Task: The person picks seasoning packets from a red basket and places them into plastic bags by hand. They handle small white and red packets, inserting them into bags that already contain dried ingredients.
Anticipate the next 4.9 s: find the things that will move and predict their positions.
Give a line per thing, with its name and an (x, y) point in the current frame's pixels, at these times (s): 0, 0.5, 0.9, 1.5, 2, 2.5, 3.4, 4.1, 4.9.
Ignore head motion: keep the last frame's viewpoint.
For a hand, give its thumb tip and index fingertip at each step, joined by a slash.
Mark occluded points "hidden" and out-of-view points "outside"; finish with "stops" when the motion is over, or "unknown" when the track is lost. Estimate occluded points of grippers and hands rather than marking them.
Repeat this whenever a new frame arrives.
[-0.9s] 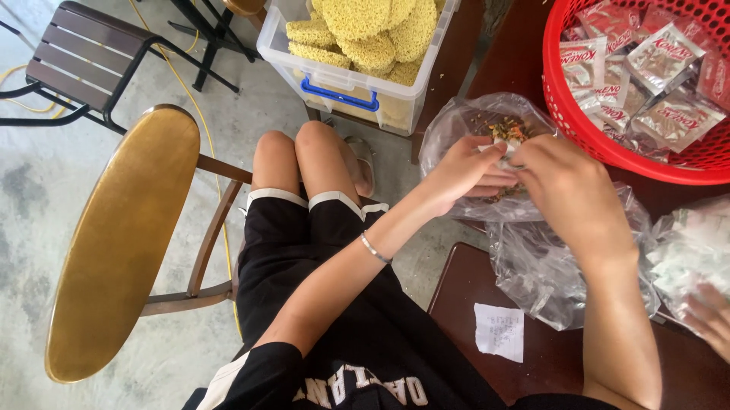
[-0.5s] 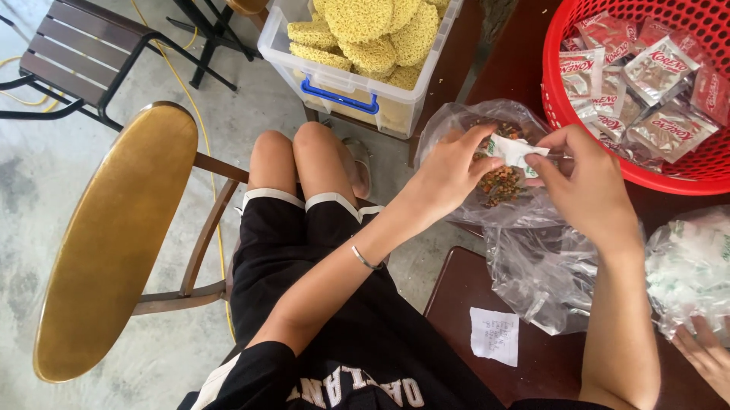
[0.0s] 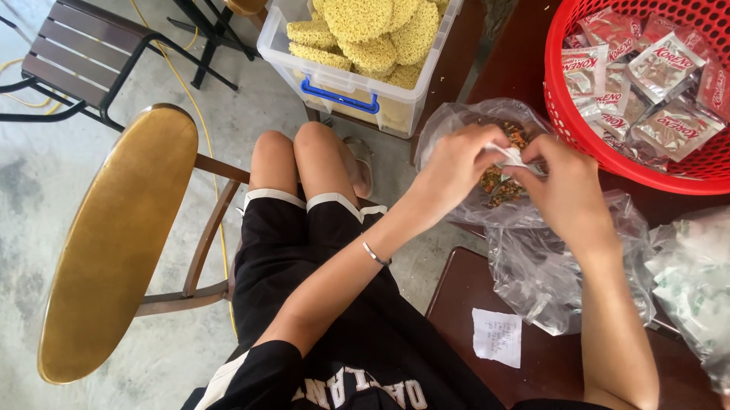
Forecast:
small white seasoning packet with green print: (511, 157) (509, 149) (513, 146) (506, 143) (510, 143) (508, 148) (498, 137) (504, 152) (503, 135)
left hand: (500, 155)/(500, 142) (494, 149)/(493, 141) (497, 144)/(493, 136) (491, 140)/(487, 134) (505, 143)/(492, 138) (512, 144)/(515, 128) (498, 129)/(494, 122) (505, 146)/(506, 133) (493, 128)/(497, 110)
right hand: (514, 168)/(530, 155) (515, 155)/(526, 149) (520, 153)/(530, 146) (526, 145)/(528, 140) (524, 143)/(530, 141) (526, 147)/(535, 138) (506, 144)/(525, 133) (521, 137)/(529, 135) (521, 135)/(535, 140)

